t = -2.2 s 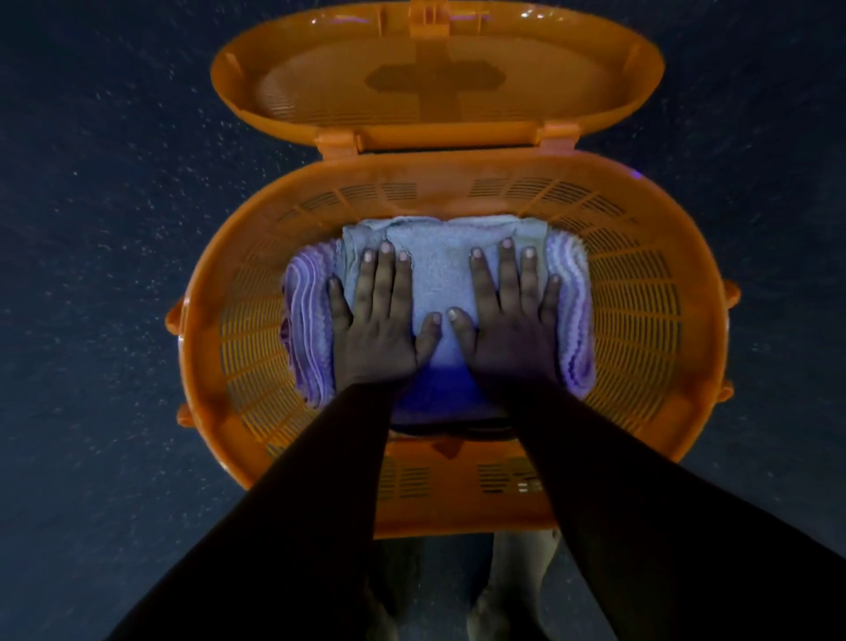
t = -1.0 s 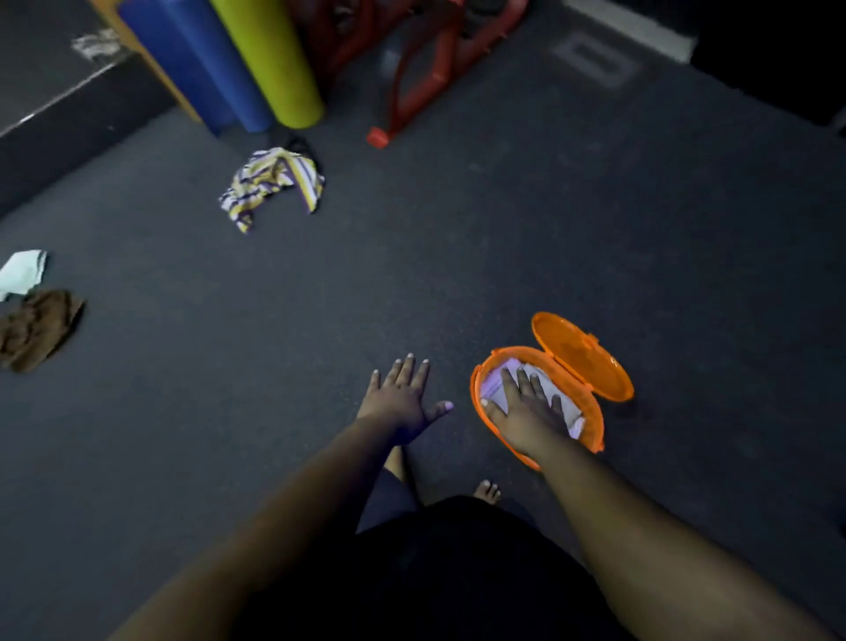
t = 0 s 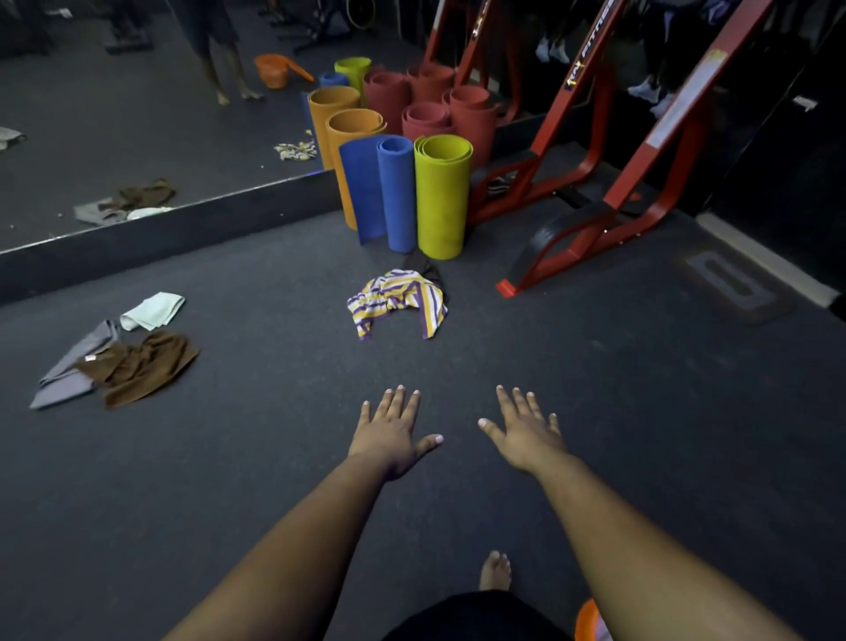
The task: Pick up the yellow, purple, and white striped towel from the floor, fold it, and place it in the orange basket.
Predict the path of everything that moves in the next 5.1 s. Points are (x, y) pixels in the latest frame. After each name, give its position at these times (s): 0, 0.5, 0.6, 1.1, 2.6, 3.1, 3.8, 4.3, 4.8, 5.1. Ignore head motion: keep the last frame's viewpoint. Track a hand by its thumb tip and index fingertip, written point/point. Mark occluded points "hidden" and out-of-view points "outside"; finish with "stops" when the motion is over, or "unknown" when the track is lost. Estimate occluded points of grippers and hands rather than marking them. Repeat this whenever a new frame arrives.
yellow, purple and white striped towel: (398, 293) (398, 293) (398, 293) (398, 293) (397, 293) (398, 284) (405, 211) (416, 227) (356, 319) (310, 406)
left hand: (440, 434)/(413, 389) (412, 300)/(385, 280) (405, 282)/(379, 265) (375, 229)/(358, 222) (403, 313)/(396, 310) (404, 302)/(395, 299) (400, 221)/(402, 215) (406, 240)/(434, 232) (383, 333)/(436, 326) (365, 424)/(433, 429)
right hand: (481, 418)/(502, 385) (444, 293)/(458, 272) (436, 275)/(449, 256) (404, 229)/(417, 221) (429, 306)/(434, 309) (430, 302)/(433, 304) (430, 226)/(430, 229) (438, 253)/(434, 255) (383, 382)/(368, 383) (348, 504)/(328, 506)

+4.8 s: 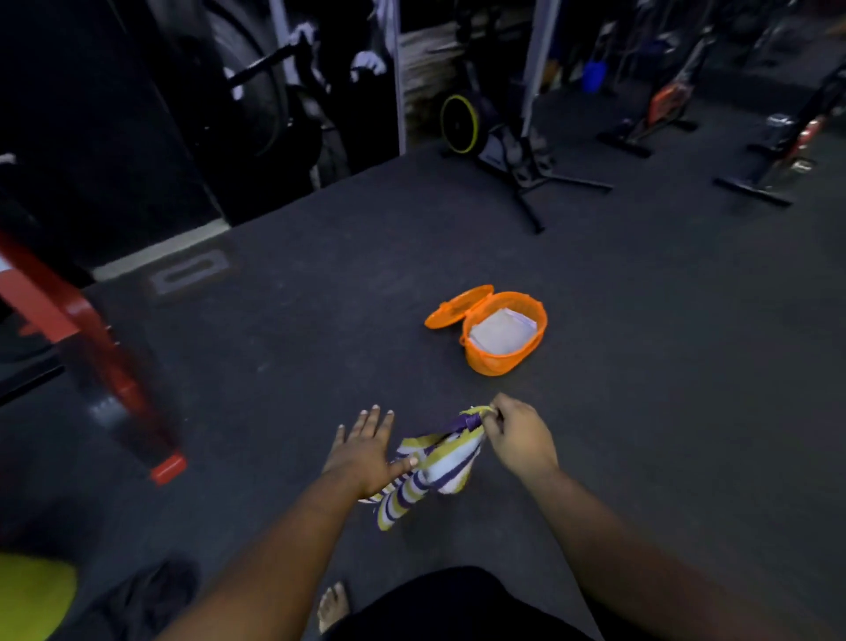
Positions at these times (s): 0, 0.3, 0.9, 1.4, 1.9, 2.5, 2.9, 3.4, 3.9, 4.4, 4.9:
yellow, purple and white striped towel: (436, 461) (568, 454) (691, 363) (715, 258) (716, 231) (715, 225) (733, 224) (771, 212) (767, 206) (722, 225) (746, 216)
left hand: (418, 455)/(389, 405) (530, 425)/(505, 372) (621, 341)/(602, 302) (657, 276)/(626, 270) (653, 229)/(655, 223) (687, 205)/(686, 200) (667, 239)/(649, 241) (711, 201)/(707, 211) (689, 189)/(677, 206) (623, 260)/(623, 273) (649, 215)/(652, 215)
right hand: (489, 417)/(501, 425) (607, 392)/(620, 404) (715, 304)/(719, 314) (715, 227)/(715, 241) (721, 213)/(727, 222) (697, 213)/(684, 203) (712, 184)/(725, 183) (715, 200)/(725, 198) (727, 199)/(717, 195) (709, 169)/(712, 177) (709, 180)/(700, 176)

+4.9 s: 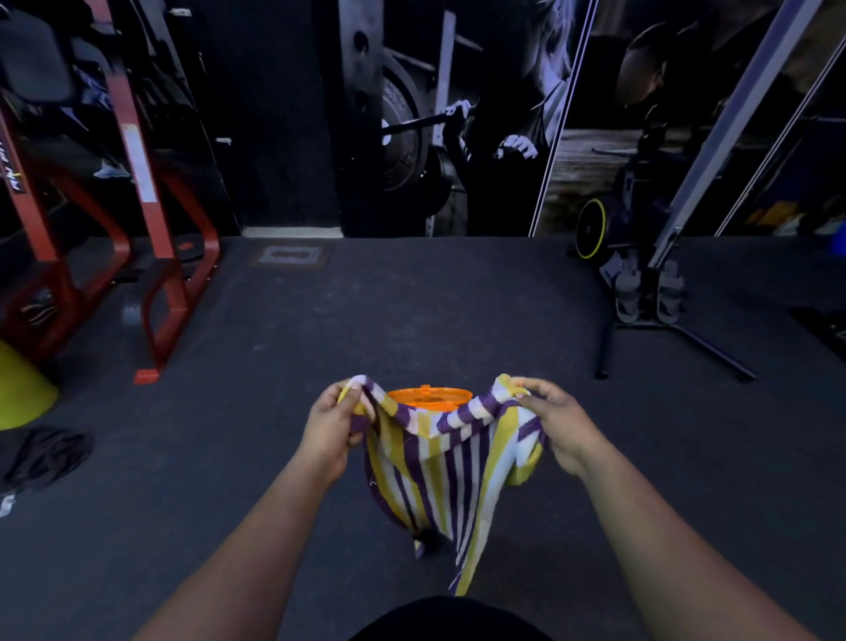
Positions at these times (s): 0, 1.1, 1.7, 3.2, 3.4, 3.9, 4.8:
yellow, purple and white striped towel: (439, 469) (439, 470) (434, 479) (439, 488) (436, 487) (419, 458) (468, 419)
left hand: (366, 388)/(369, 391) (380, 392)/(382, 390) (415, 393)/(412, 388) (433, 404)/(445, 405) (449, 409)/(449, 400) (355, 365)/(362, 367) (418, 337)/(421, 324)
right hand: (516, 399)/(510, 387) (502, 398)/(502, 375) (467, 416)/(470, 407) (458, 378)/(472, 398) (456, 373)/(466, 394) (486, 449)/(513, 445) (519, 368)/(517, 356)

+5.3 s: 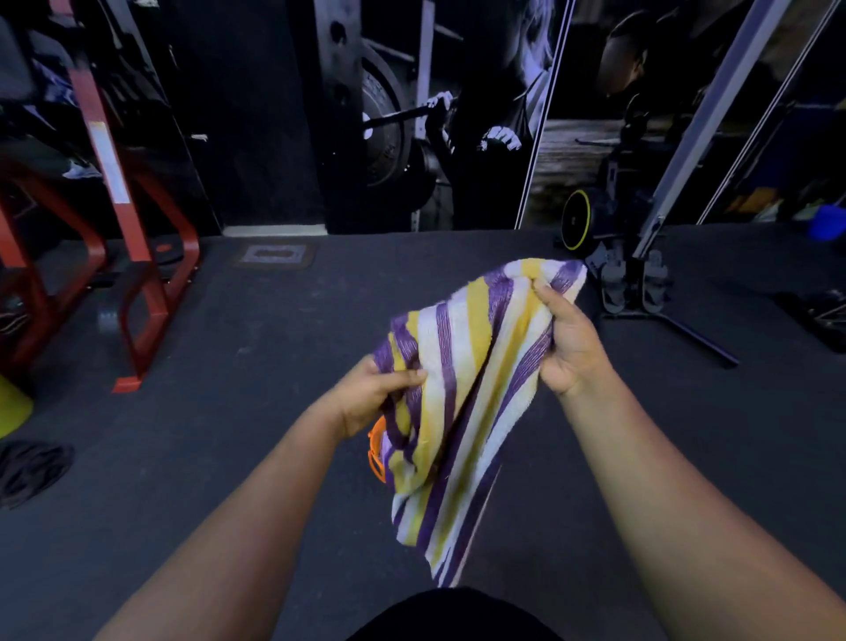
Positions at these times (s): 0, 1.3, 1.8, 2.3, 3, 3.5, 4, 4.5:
yellow, purple and white striped towel: (463, 397) (456, 413) (443, 441) (450, 430) (443, 417) (445, 407) (451, 403) (490, 426)
left hand: (429, 385)/(430, 374) (405, 376)/(411, 369) (379, 363)/(383, 364) (393, 357)/(393, 359) (385, 369)/(382, 342) (375, 333)/(371, 329) (411, 394)/(411, 376) (439, 380)/(437, 379)
right hand: (532, 284)/(514, 286) (543, 301)/(526, 304) (506, 357)/(499, 358) (510, 355)/(510, 351) (523, 356)/(520, 329) (531, 315)/(534, 318) (518, 335)/(511, 332) (546, 371)/(538, 372)

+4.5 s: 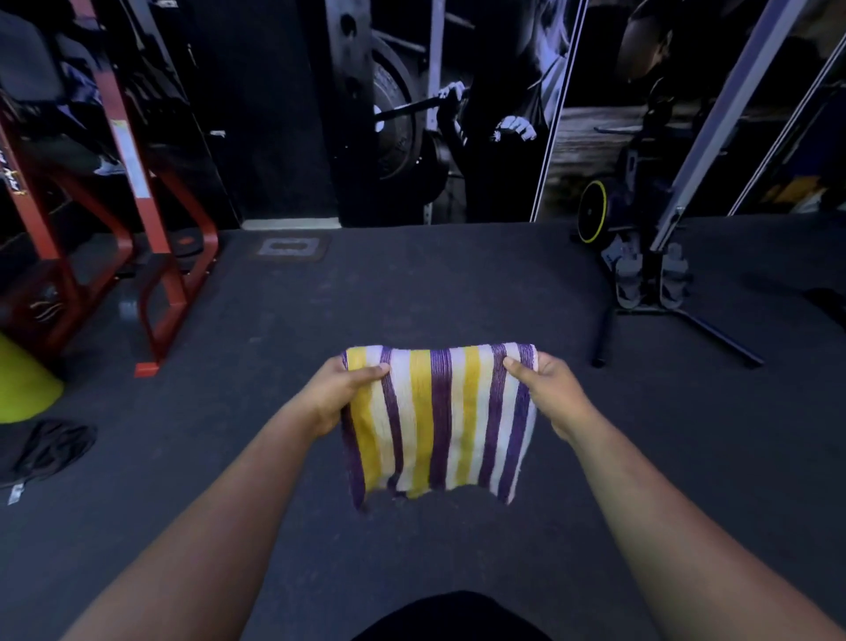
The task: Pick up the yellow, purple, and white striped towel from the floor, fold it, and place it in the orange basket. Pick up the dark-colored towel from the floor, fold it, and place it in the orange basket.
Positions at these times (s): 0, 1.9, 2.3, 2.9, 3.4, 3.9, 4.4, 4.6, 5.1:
yellow, purple and white striped towel: (439, 416) (412, 377) (416, 412) (418, 413) (419, 425) stops
left hand: (392, 369)/(393, 368) (383, 412)/(391, 403) (390, 440)/(392, 437) (414, 429)/(405, 416) (416, 440)/(409, 424) (416, 439)/(408, 424) (402, 415)/(383, 409) (381, 399)/(355, 396) (247, 428)/(210, 430)
right hand: (503, 363)/(497, 364) (457, 401)/(445, 393) (451, 437)/(449, 433) (426, 426)/(428, 414) (429, 439)/(438, 426) (428, 438)/(437, 425) (415, 410)/(424, 399) (395, 391)/(404, 379) (269, 413)/(275, 389)

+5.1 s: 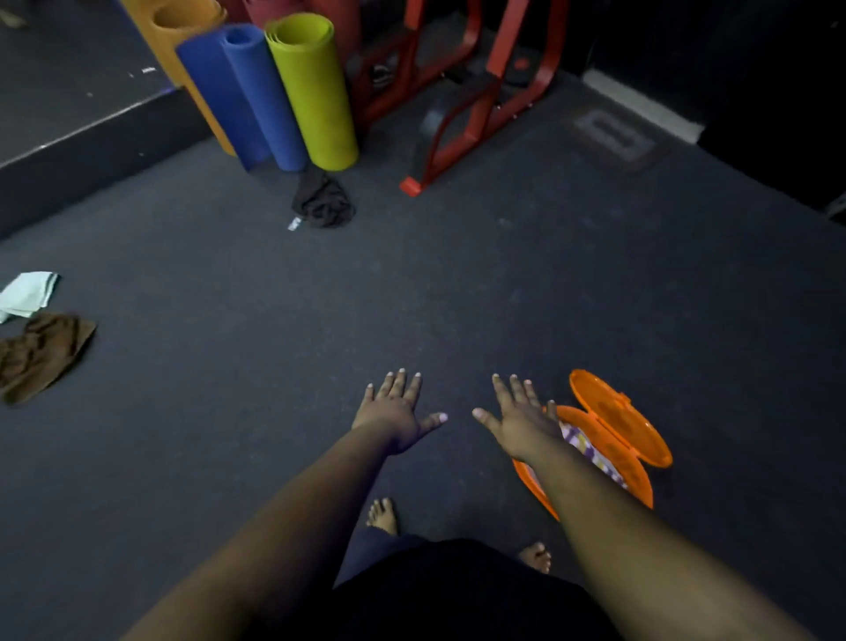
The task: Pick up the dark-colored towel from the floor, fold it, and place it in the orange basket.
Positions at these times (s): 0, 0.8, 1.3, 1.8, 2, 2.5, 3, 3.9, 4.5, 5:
dark gray towel: (321, 201) (321, 201) (321, 201) (321, 201) (321, 201) (321, 201) (308, 158) (261, 111) (204, 244) (206, 456)
left hand: (446, 413)/(415, 370) (276, 234)/(247, 217) (245, 152)/(222, 147) (256, 132)/(241, 133) (278, 152)/(265, 154) (306, 199)/(299, 202) (288, 163)/(282, 166) (248, 100)/(278, 89) (237, 223)/(294, 208) (293, 402)/(369, 396)
right hand: (475, 408)/(498, 374) (312, 220)/(333, 195) (280, 144)/(298, 128) (285, 131)/(301, 125) (305, 154)/(317, 151) (339, 201)/(349, 198) (322, 164)/(325, 169) (286, 102)/(286, 114) (240, 256)/(235, 269) (260, 509)/(254, 521)

